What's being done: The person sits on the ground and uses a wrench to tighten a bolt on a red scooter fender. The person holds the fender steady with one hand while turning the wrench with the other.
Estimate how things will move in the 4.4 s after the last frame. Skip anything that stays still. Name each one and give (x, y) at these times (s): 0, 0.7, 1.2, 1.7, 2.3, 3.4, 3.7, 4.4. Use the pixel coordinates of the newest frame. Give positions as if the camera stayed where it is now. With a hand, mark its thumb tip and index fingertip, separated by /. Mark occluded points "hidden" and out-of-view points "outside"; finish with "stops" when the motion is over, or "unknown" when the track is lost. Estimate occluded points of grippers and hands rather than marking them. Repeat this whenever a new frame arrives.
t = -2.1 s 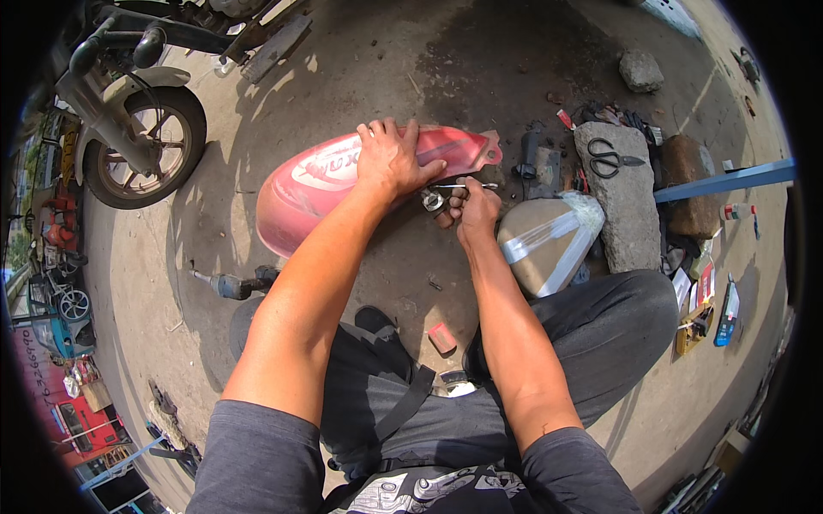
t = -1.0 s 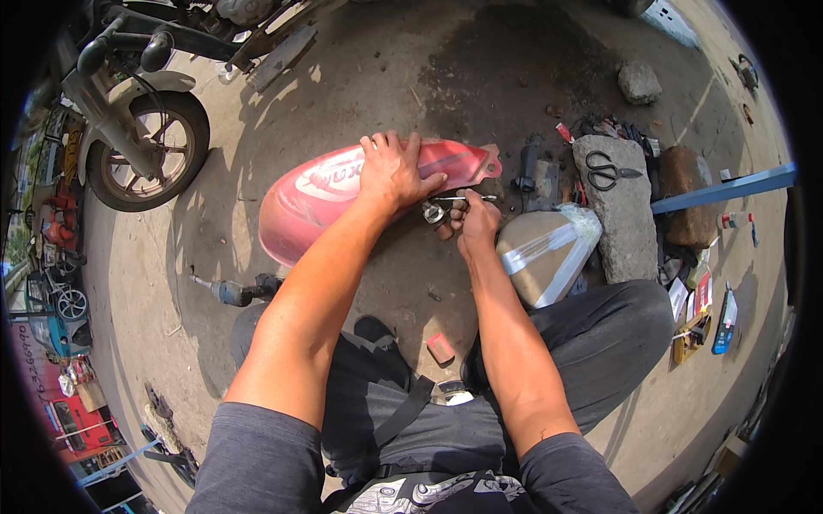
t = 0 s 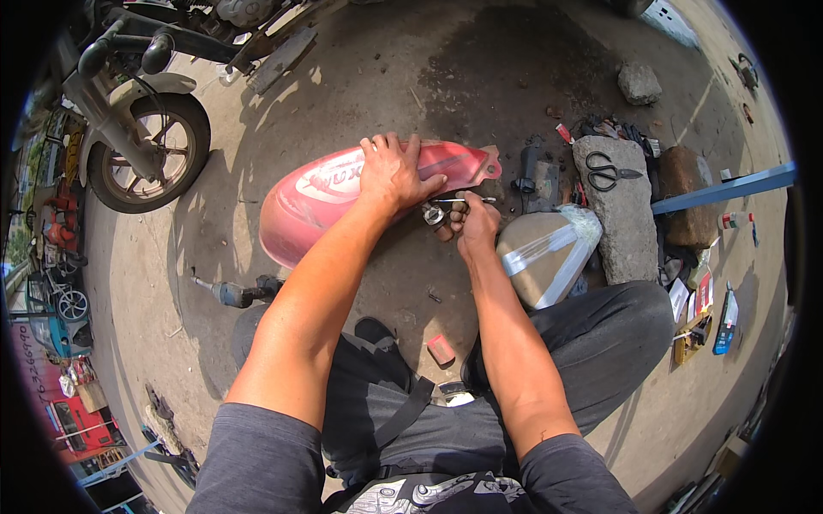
small metal wrench: (464, 199) (465, 200) (444, 204) (465, 199) (455, 197) (462, 201) (455, 198) (463, 199)
right hand: (465, 191)/(458, 199) (469, 190)/(462, 195) (437, 195)/(437, 198) (468, 191)/(461, 197) (456, 191)/(450, 197) (467, 192)/(463, 197) (450, 192)/(445, 197) (468, 189)/(460, 195)

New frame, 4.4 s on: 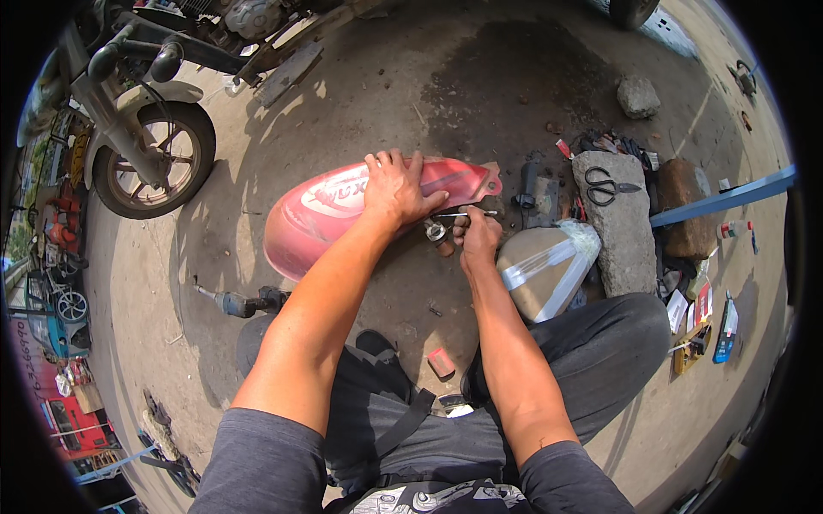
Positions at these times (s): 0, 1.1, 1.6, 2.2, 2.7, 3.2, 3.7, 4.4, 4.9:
right hand: (470, 205)/(462, 210) (467, 205)/(459, 209) (459, 203)/(454, 210) (460, 204)/(453, 212) (469, 204)/(459, 214) (442, 209)/(441, 215) (470, 204)/(462, 210) (464, 205)/(456, 213) (462, 202)/(456, 212)

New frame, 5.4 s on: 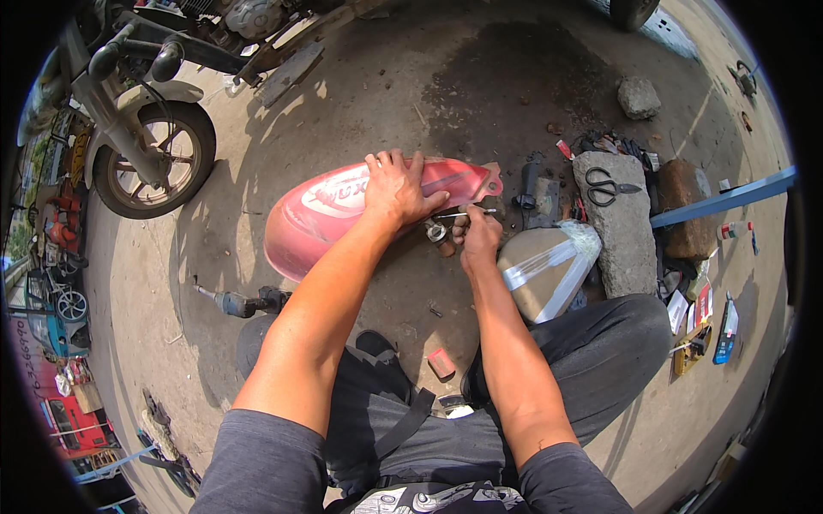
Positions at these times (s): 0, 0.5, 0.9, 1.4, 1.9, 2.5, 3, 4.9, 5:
small metal wrench: (463, 213) (460, 212) (462, 214) (457, 213) (462, 213) (456, 211) (462, 214) (437, 219) (440, 218)
right hand: (469, 204)/(461, 212) (466, 202)/(459, 214) (466, 205)/(458, 214) (452, 206)/(450, 210) (469, 205)/(462, 211) (448, 203)/(449, 208) (469, 204)/(460, 212) (434, 208)/(434, 212) (438, 207)/(438, 211)

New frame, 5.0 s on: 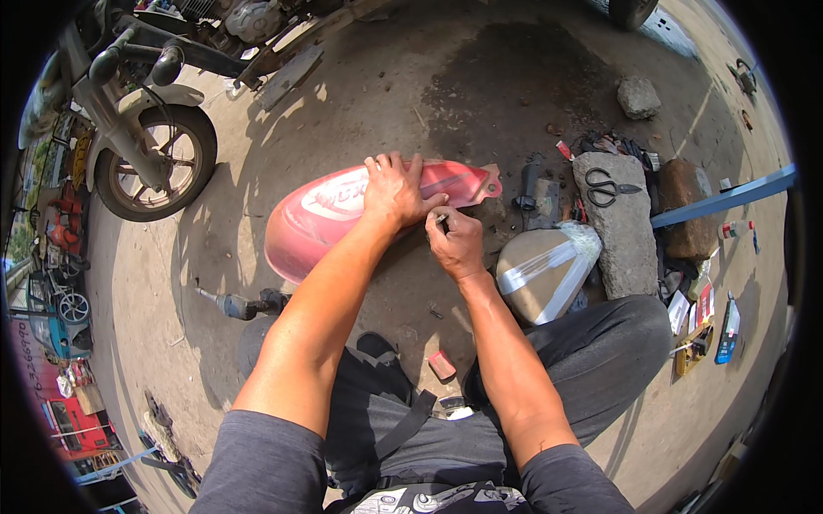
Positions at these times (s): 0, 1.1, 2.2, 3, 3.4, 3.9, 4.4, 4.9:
small metal wrench: (441, 220) (460, 210) (465, 209) (450, 214) (460, 212) (441, 220) (464, 214) (455, 211)
right hand: (439, 208)/(439, 213) (465, 202)/(456, 214) (473, 200)/(463, 214) (439, 209)/(440, 214) (468, 202)/(461, 215) (434, 211)/(437, 213) (473, 204)/(466, 212) (454, 204)/(448, 215)

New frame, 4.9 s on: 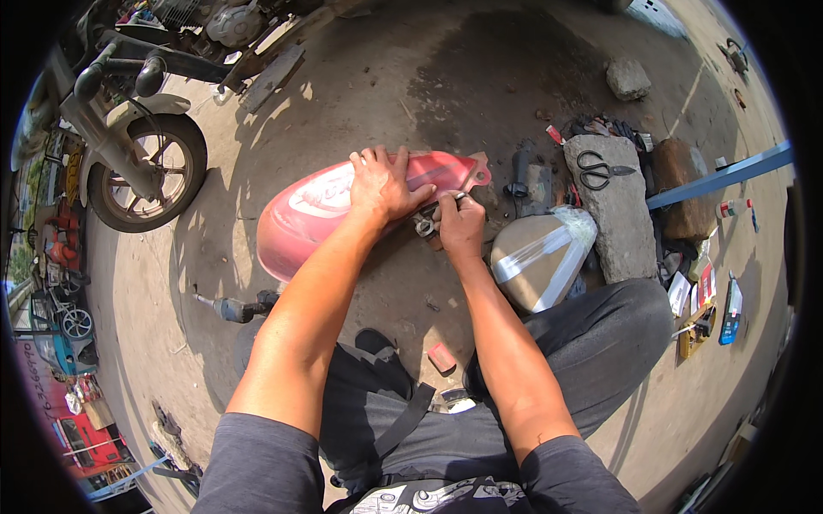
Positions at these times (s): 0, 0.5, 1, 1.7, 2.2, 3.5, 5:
right hand: (441, 195)/(437, 206) (458, 192)/(452, 203) (462, 192)/(455, 203) (424, 199)/(426, 203) (462, 191)/(454, 203) (464, 192)/(457, 203) (443, 195)/(438, 206)

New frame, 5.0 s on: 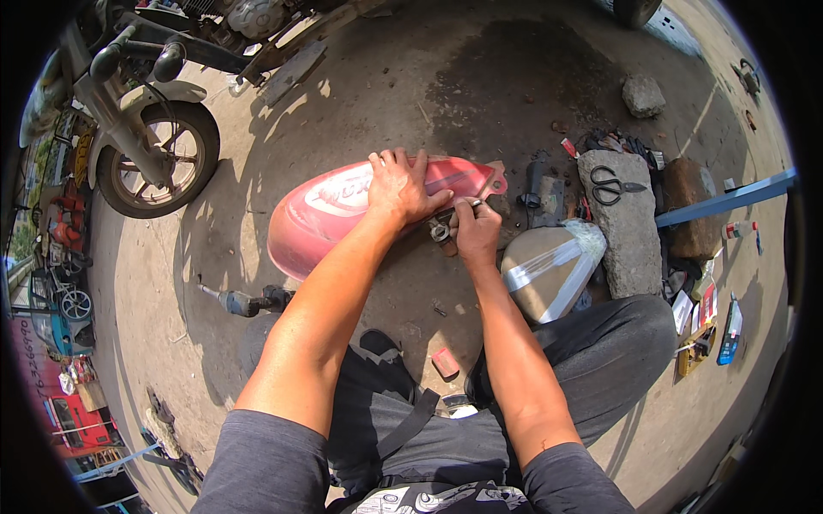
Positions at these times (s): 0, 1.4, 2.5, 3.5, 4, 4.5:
right hand: (458, 201)/(453, 212) (468, 195)/(461, 207) (478, 199)/(472, 209) (463, 198)/(459, 207) (474, 196)/(468, 208) (462, 198)/(458, 207)

